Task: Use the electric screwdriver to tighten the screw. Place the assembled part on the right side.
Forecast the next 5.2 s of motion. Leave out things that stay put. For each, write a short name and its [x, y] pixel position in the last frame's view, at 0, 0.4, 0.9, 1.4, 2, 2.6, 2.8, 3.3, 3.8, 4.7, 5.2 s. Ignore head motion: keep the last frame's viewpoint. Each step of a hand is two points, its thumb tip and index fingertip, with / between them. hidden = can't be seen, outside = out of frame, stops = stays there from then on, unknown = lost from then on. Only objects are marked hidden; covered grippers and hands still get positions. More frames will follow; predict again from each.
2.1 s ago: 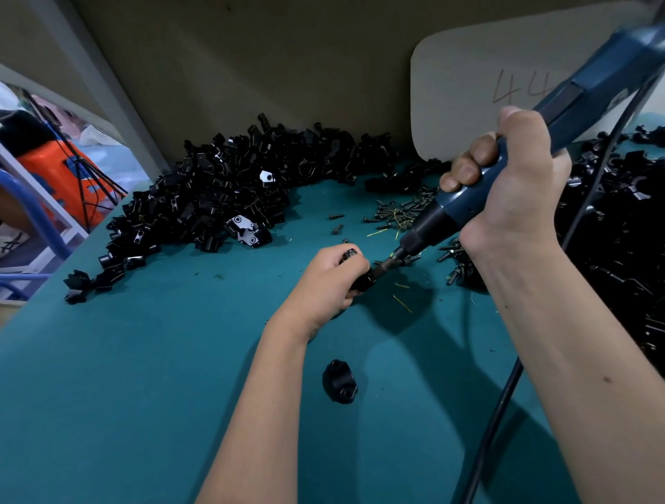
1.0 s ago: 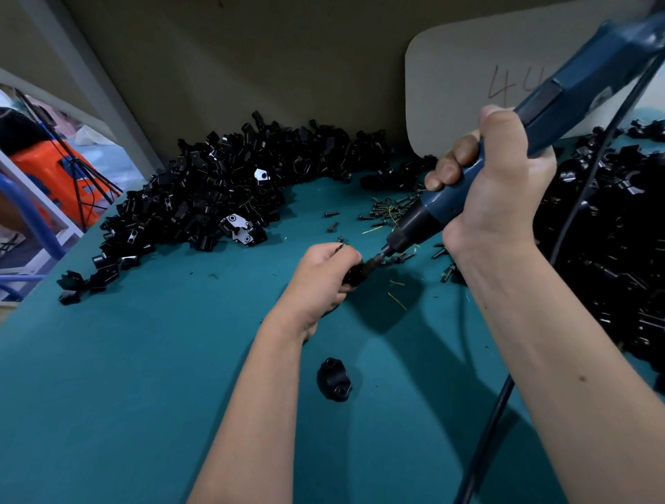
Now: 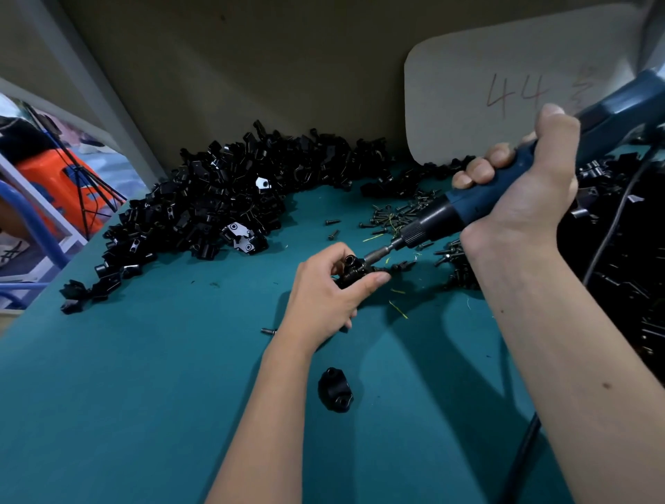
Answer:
blue electric screwdriver: [525, 169] [521, 173] [515, 182] [511, 182] [509, 180] [508, 182] [503, 175] [507, 184] [508, 185] [377, 287] [384, 287]
black assembled clamp: [352, 271] [352, 272] [346, 272] [353, 274] [355, 274] [354, 273] [352, 272] [351, 271] [350, 264] [307, 261] [388, 209]
left hand: [388, 272]/[351, 278] [390, 274]/[351, 279] [382, 273]/[340, 280] [383, 272]/[347, 281] [386, 270]/[351, 279] [389, 272]/[351, 280] [385, 270]/[349, 281] [383, 267]/[345, 280] [376, 256]/[343, 268] [291, 238]/[309, 255] [360, 184]/[382, 218]
right hand: [523, 112]/[518, 145] [511, 126]/[515, 150] [505, 138]/[509, 162] [501, 141]/[507, 166] [499, 138]/[505, 164] [498, 141]/[501, 164] [491, 137]/[499, 156] [498, 142]/[502, 167] [508, 139]/[506, 169] [351, 275]/[369, 253] [392, 201]/[392, 198]

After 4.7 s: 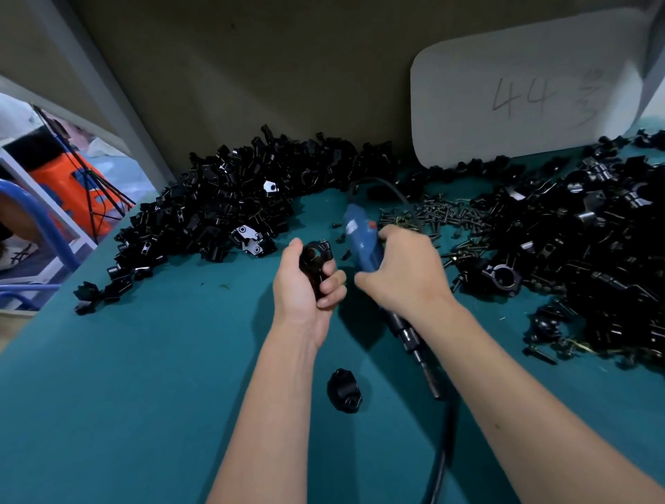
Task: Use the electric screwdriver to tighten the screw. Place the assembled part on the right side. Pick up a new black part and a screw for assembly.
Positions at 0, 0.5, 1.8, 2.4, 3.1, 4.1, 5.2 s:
black assembled clamp: [316, 263] [397, 212] hidden hidden hidden hidden hidden
black clamp body: hidden hidden hidden hidden [283, 250] [349, 241] [384, 231]
left hand: [301, 241]/[318, 258] [369, 188]/[391, 221] [413, 196]/[414, 183] [379, 169]/[381, 170] [283, 248]/[277, 239] [342, 229]/[372, 222] [383, 231]/[379, 210]
right hand: [359, 278]/[377, 256] [400, 204]/[401, 201] [482, 199]/[475, 192] [411, 173]/[404, 172] [389, 198]/[375, 192] [388, 222]/[373, 197] [405, 226]/[403, 200]

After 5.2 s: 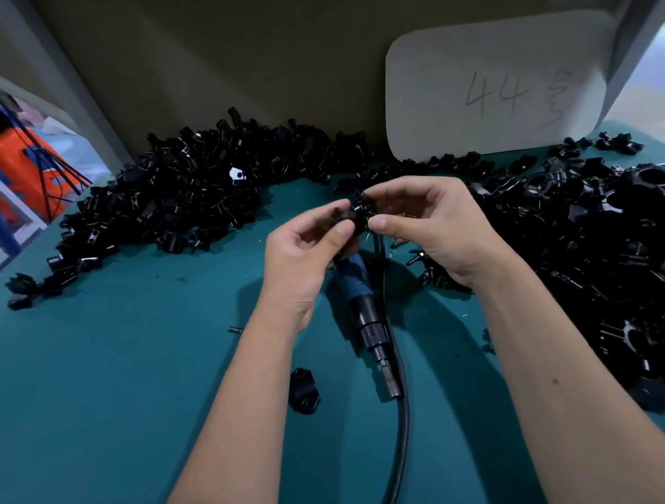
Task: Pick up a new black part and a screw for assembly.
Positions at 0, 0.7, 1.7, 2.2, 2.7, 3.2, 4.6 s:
black clamp body: [348, 224] [358, 226] [350, 227] [354, 226] [334, 226] [323, 229] [324, 231]
black clamp cap: [363, 210] [366, 208] [358, 216] [362, 216] [340, 212] [326, 213] [329, 218]
small metal screw: hidden hidden hidden [364, 206] [332, 198] [312, 199] [317, 209]
left hand: [347, 225]/[344, 203] [358, 220]/[356, 208] [357, 227]/[346, 213] [368, 231]/[360, 213] [334, 213]/[328, 210] [317, 213]/[320, 216] [345, 231]/[327, 220]
right hand: [369, 221]/[367, 193] [393, 191]/[390, 200] [396, 194]/[400, 206] [370, 205]/[380, 216] [411, 234]/[380, 217] [427, 243]/[406, 237] [368, 197]/[359, 194]

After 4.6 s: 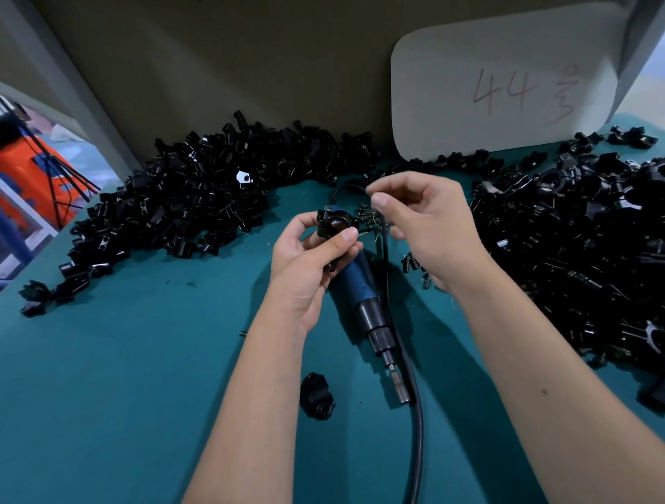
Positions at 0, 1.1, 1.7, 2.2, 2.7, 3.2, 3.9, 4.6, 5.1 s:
black clamp body: [334, 234] [343, 238] [337, 251] [339, 254] [336, 252] [334, 250] [347, 236] [342, 235] [322, 240]
black clamp cap: [339, 220] [355, 223] [349, 233] [352, 238] [349, 236] [350, 233] [356, 224] [351, 223] [326, 226]
small metal screw: [326, 211] [334, 211] [336, 213] [338, 216] [334, 213] [330, 211] [342, 210] [338, 214] [312, 215]
small metal screw: [372, 200] [362, 209] hidden hidden hidden hidden hidden hidden hidden
left hand: [355, 234]/[336, 222] [361, 236]/[355, 220] [344, 216]/[360, 218] [348, 223]/[361, 224] [344, 221]/[352, 223] [343, 219]/[353, 218] [350, 221]/[353, 208] [352, 229]/[346, 209] [324, 225]/[324, 218]
right hand: [378, 198]/[369, 195] [363, 202]/[364, 216] [358, 214]/[349, 214] [357, 215]/[358, 227] [345, 213]/[361, 225] [345, 212]/[361, 223] [354, 205]/[349, 203] [352, 205]/[351, 215] [353, 199]/[367, 227]

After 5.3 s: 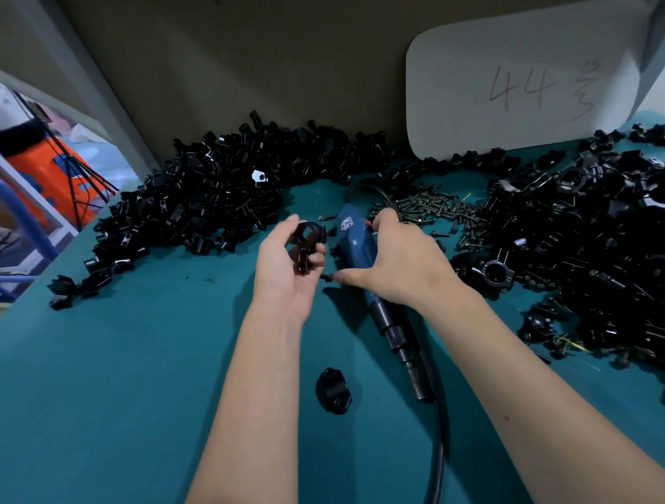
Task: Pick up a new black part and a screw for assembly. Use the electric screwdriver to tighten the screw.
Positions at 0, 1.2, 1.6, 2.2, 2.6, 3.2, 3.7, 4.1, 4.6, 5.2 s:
blue electric screwdriver: [375, 286] [489, 194] [486, 195] [485, 191] [479, 191] [470, 196] [475, 192] [482, 197] [488, 186] [518, 180]
black clamp body: [304, 247] [336, 291] [336, 298] [339, 299] [335, 297] [332, 298] [331, 297] [338, 292] [342, 294] [346, 276]
black clamp cap: [311, 232] [344, 285] [343, 294] [346, 294] [342, 291] [340, 294] [337, 292] [345, 287] [349, 288] [355, 268]
left hand: [301, 220]/[305, 229] [346, 273]/[338, 287] [348, 284]/[340, 291] [350, 282]/[343, 290] [347, 281]/[343, 289] [346, 282]/[340, 292] [344, 279]/[339, 289] [347, 276]/[340, 288] [354, 276]/[345, 285] [351, 262]/[357, 269]
right hand: [336, 272]/[378, 233] [476, 141]/[482, 168] [474, 150]/[483, 171] [464, 161]/[481, 173] [461, 159]/[477, 172] [453, 162]/[469, 175] [453, 160]/[470, 172] [464, 165]/[480, 176] [463, 156]/[482, 162] [504, 129]/[513, 151]

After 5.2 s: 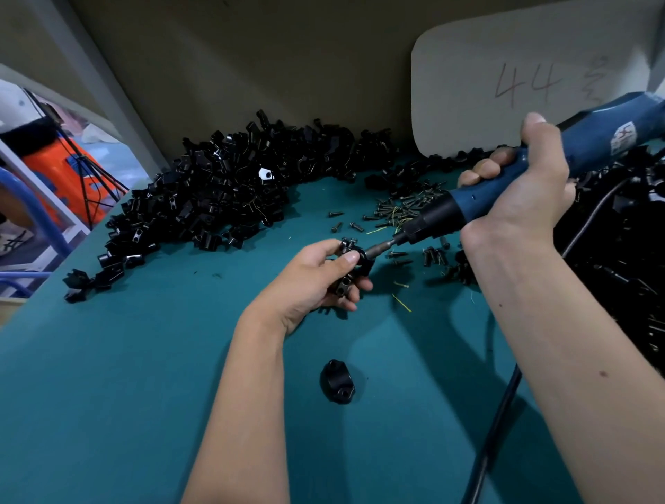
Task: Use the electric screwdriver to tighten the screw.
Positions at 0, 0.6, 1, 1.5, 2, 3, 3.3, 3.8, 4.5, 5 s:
blue electric screwdriver: [519, 175] [527, 177] [525, 183] [521, 183] [513, 184] [515, 173] [509, 181] [511, 185] [380, 261] [392, 277]
black clamp body: [350, 271] [361, 279] [356, 262] [359, 261] [360, 264] [358, 262] [358, 263] [353, 254] [300, 238] [342, 223]
black clamp cap: [359, 263] [371, 272] [364, 260] [364, 262] [364, 265] [362, 264] [362, 265] [356, 254] [299, 224] [344, 210]
left hand: [355, 257]/[361, 264] [372, 274]/[379, 272] [388, 272]/[384, 257] [384, 259]/[357, 276] [379, 266]/[358, 275] [373, 264]/[352, 276] [373, 264]/[353, 275] [369, 240]/[349, 251] [276, 215]/[294, 226] [324, 197]/[350, 207]
right hand: [507, 124]/[516, 146] [519, 125]/[526, 148] [518, 143]/[527, 158] [514, 144]/[523, 162] [502, 146]/[513, 163] [494, 142]/[508, 157] [493, 149]/[506, 162] [499, 148]/[511, 164] [352, 236]/[377, 221] [350, 194]/[346, 199]

